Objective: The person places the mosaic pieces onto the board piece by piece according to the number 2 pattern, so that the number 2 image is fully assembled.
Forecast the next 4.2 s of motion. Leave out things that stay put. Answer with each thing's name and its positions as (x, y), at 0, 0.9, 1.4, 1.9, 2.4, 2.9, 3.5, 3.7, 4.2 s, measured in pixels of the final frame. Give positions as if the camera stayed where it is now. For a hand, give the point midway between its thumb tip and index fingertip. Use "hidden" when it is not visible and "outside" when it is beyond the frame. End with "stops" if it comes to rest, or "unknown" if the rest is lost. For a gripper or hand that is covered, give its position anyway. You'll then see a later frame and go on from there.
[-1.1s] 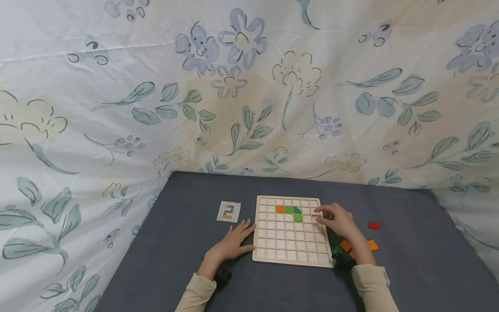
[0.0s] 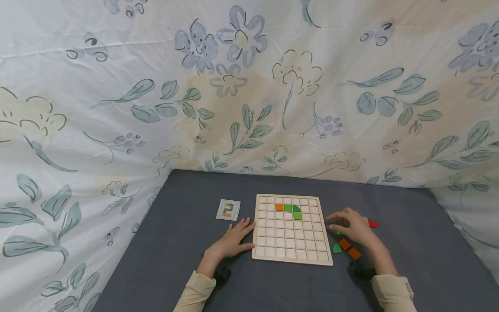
dark green quarter-circle tile: (337, 249) (337, 249) (337, 249) (335, 248) (327, 238) (315, 232) (307, 229) stops
right hand: (330, 225) (336, 240) (339, 252) (339, 250) (331, 242) (320, 236) (310, 233) (310, 233) (306, 231)

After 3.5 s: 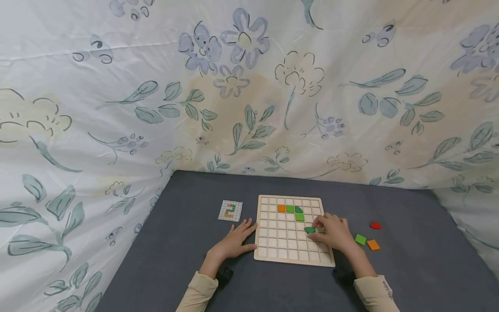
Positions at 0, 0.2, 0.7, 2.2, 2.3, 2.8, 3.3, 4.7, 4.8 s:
right hand: (313, 234) (312, 234) (309, 232) (309, 231) (310, 231) (307, 232) (307, 229) stops

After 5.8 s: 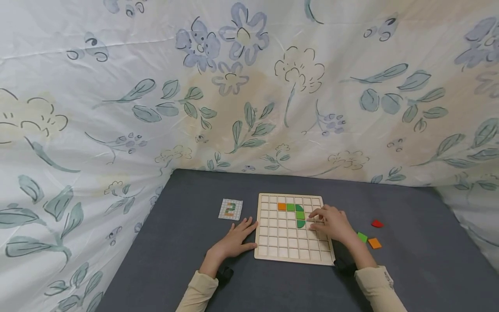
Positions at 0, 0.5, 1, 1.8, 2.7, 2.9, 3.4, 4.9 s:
light green square tile: (345, 230) (345, 230) (345, 230) (344, 230) (335, 226) (331, 225) (321, 223) (294, 223)
right hand: (312, 224) (328, 223) (340, 226) (349, 233) (340, 227) (336, 226) (325, 225) (298, 225)

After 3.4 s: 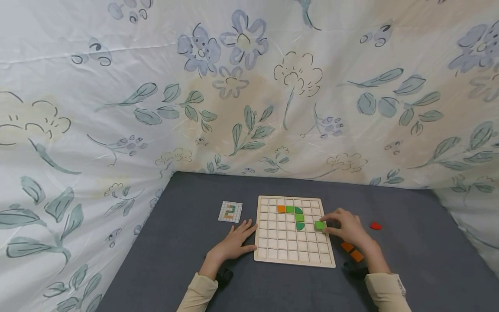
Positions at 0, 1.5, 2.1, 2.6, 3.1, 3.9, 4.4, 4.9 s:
light green square tile: (320, 225) (293, 225) stops
right hand: (325, 227) (297, 227) (294, 228) (295, 227) (302, 226) (321, 224) (336, 220) (351, 220)

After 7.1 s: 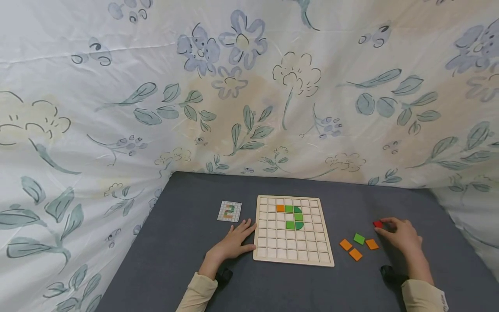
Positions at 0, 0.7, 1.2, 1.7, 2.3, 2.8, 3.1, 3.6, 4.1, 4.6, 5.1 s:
red quarter-circle tile: (378, 224) (377, 222) (372, 221) (362, 217) (343, 211) (325, 210) (316, 210) (304, 213) (296, 217) (291, 219) (288, 222)
right hand: (385, 227) (381, 226) (377, 224) (365, 219) (346, 213) (327, 210) (318, 210) (304, 214) (297, 218) (292, 221) (289, 223)

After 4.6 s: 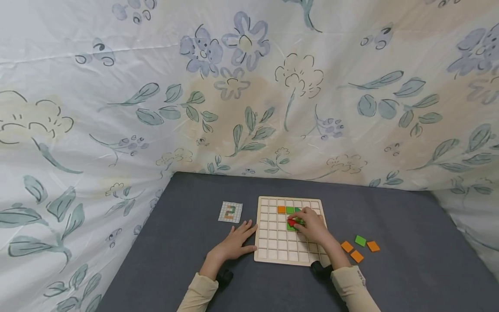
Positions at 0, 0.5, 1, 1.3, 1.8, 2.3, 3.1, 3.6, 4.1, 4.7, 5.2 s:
red quarter-circle tile: (292, 222) (289, 224) (290, 224) (289, 224) (284, 225) stops
right hand: (292, 223) (290, 225) (294, 226) (293, 226) (287, 226) (285, 226) (293, 225) (303, 225) (314, 226) (328, 229) (341, 232)

